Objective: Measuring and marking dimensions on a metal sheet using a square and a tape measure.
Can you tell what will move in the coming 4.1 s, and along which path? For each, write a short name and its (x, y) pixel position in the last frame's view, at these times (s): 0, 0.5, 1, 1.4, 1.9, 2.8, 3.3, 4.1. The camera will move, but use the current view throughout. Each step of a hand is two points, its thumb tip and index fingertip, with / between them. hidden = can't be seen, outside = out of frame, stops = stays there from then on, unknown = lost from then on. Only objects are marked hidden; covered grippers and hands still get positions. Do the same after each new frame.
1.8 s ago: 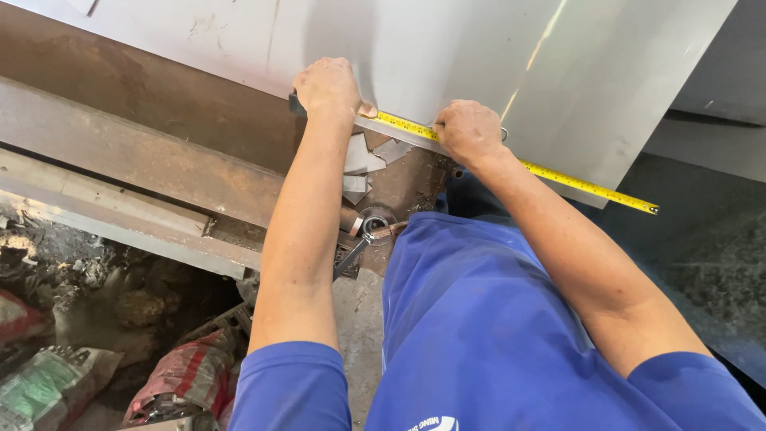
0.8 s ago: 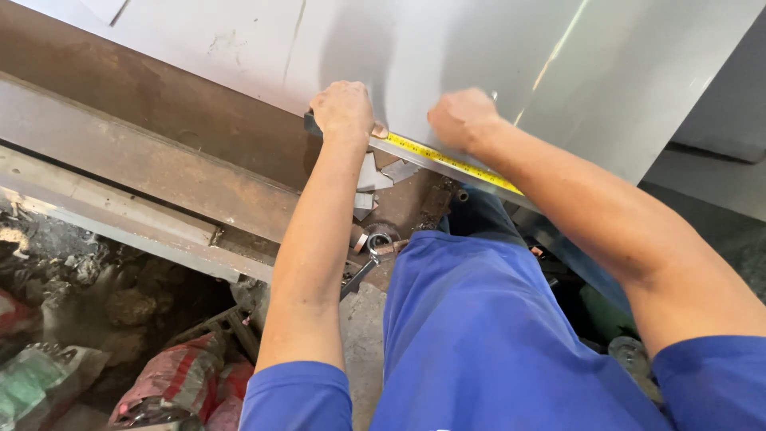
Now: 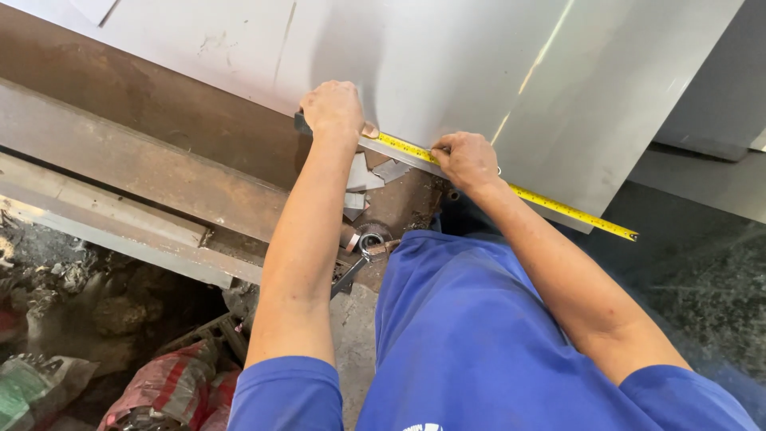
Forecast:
yellow tape measure: (409, 148) (409, 150) (420, 158) (432, 162) (425, 160) (425, 138) stops
thin metal scriber: (431, 148) (432, 148) (461, 156) (484, 162) (478, 160) (484, 143) stops
left hand: (371, 138)/(345, 114) (373, 140)/(343, 118) (371, 140)/(345, 115) (375, 145)/(344, 119) (374, 144)/(344, 116) (376, 127)/(339, 99) stops
right hand: (433, 152)/(435, 150) (432, 152)/(434, 151) (580, 79)/(594, 84) (469, 180)/(485, 174) (465, 176)/(479, 170) (467, 160)/(484, 156) stops

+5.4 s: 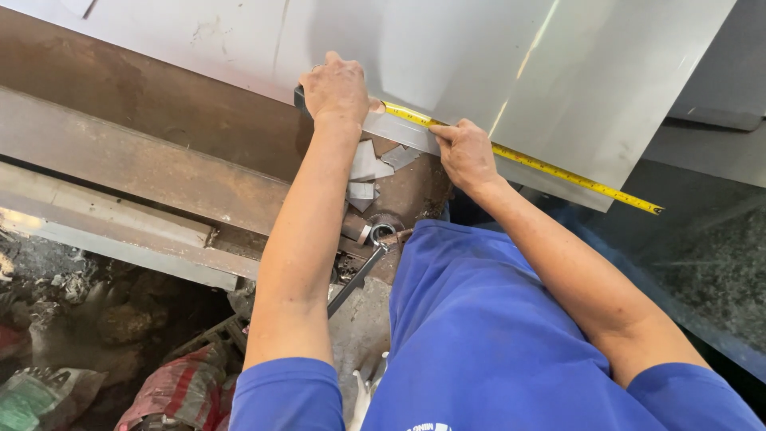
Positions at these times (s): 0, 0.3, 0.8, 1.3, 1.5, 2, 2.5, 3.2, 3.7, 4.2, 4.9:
thin metal scriber: (433, 128) (433, 127) (434, 128) hidden hidden hidden (435, 126) (434, 125) (445, 114) (456, 101) (448, 107)
right hand: (439, 136)/(432, 128) (439, 136)/(432, 128) (439, 136)/(432, 128) (442, 140)/(436, 133) (434, 132)/(435, 132) (429, 146)/(435, 148) (433, 130)/(437, 128) (430, 131)/(435, 128) (429, 134)/(439, 140) (439, 115)/(454, 114) (435, 133)/(451, 124)

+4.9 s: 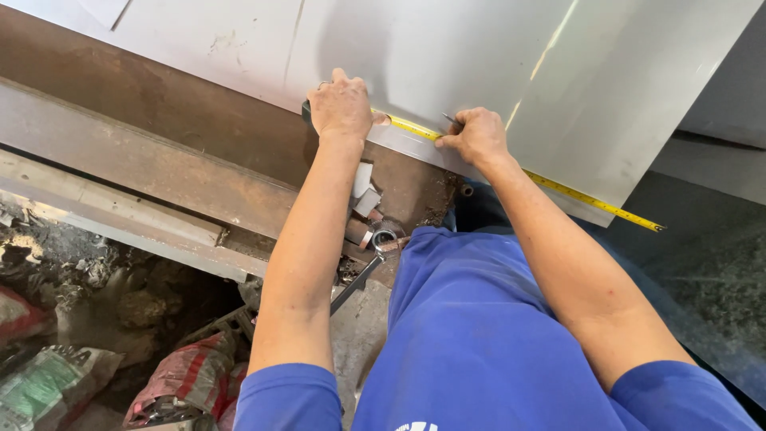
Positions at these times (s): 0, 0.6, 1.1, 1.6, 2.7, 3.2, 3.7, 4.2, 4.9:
thin metal scriber: (452, 120) (453, 120) (434, 142) stops
right hand: (438, 145)/(455, 136) (439, 145)/(455, 138) (434, 151)/(432, 141) (434, 148)/(430, 140) (433, 146)/(430, 139) (432, 144)/(431, 140) (402, 176)/(405, 177) (433, 143)/(435, 141) (431, 144)/(435, 142)

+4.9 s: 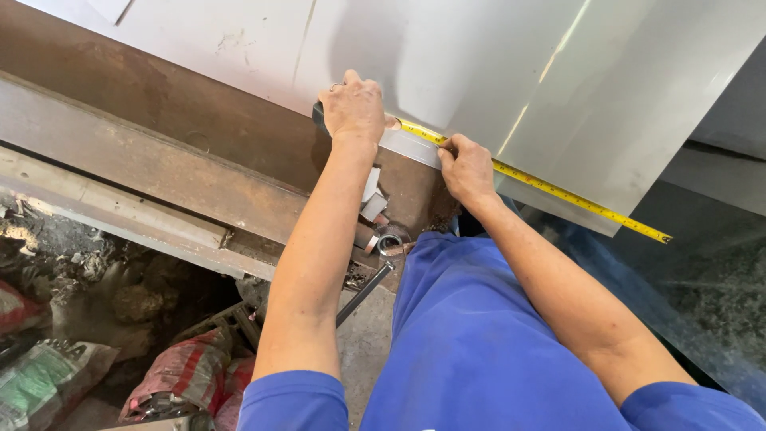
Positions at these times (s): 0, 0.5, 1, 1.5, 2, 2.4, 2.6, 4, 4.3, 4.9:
yellow tape measure: (425, 133) (435, 141) (443, 104) (448, 114) stops
thin metal scriber: (444, 145) hidden hidden hidden outside outside outside outside outside outside
left hand: (397, 131)/(366, 103) (394, 132)/(368, 105) (392, 115)/(357, 93) stops
right hand: (441, 150)/(445, 148) (432, 177)/(436, 176) (482, 251)/(490, 251) outside outside outside outside outside outside outside

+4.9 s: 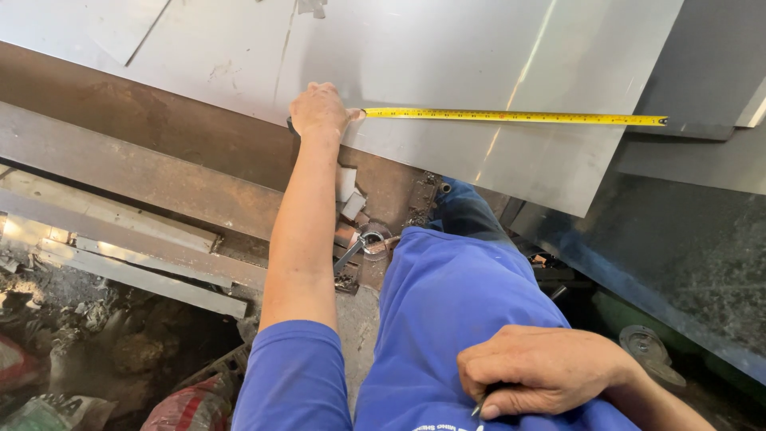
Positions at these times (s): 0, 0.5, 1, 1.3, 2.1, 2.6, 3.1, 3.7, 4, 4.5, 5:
yellow tape measure: (415, 113) (415, 115) (412, 111) (407, 112) (410, 113) (414, 114) (415, 122) (410, 147) (411, 145) (406, 142) (398, 139)
thin metal scriber: (479, 407) (489, 398) (526, 323) (556, 321) (456, 240) (428, 235) (413, 333) (408, 328) (450, 247) (445, 141) (441, 143)
left hand: (364, 118)/(330, 100) (366, 119)/(329, 105) (363, 117)/(331, 107) (366, 114)/(331, 103) (365, 117)/(336, 98) (365, 116)/(335, 103) (363, 123)/(337, 107) (363, 133)/(340, 116) (364, 132)/(340, 114) (360, 131)/(334, 115) (360, 130)/(331, 111)
right hand: (486, 420)/(490, 403) (498, 407)/(502, 391) (537, 333)/(542, 322) (566, 322)/(563, 316) (448, 245)/(462, 245) (418, 240)/(430, 241) (402, 328)/(411, 332) (400, 320)/(408, 325) (438, 238)/(448, 242) (423, 148)/(445, 142) (413, 149)/(438, 149)

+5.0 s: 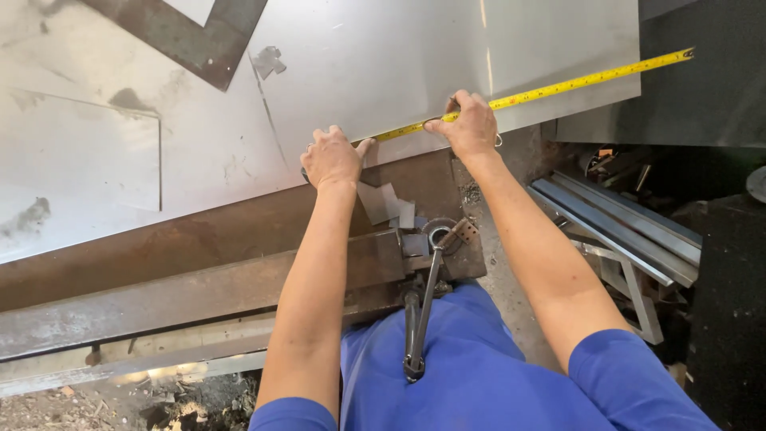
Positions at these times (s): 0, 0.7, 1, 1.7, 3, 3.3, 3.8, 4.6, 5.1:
thin metal scriber: (452, 107) (458, 111) (459, 111) (459, 111) (408, 139) stops
left hand: (372, 142)/(337, 142) (384, 141)/(339, 142) stops
right hand: (429, 128)/(453, 114) (428, 129)/(457, 114) (428, 128)/(456, 113) (427, 128)/(457, 110) (410, 143)/(408, 135) stops

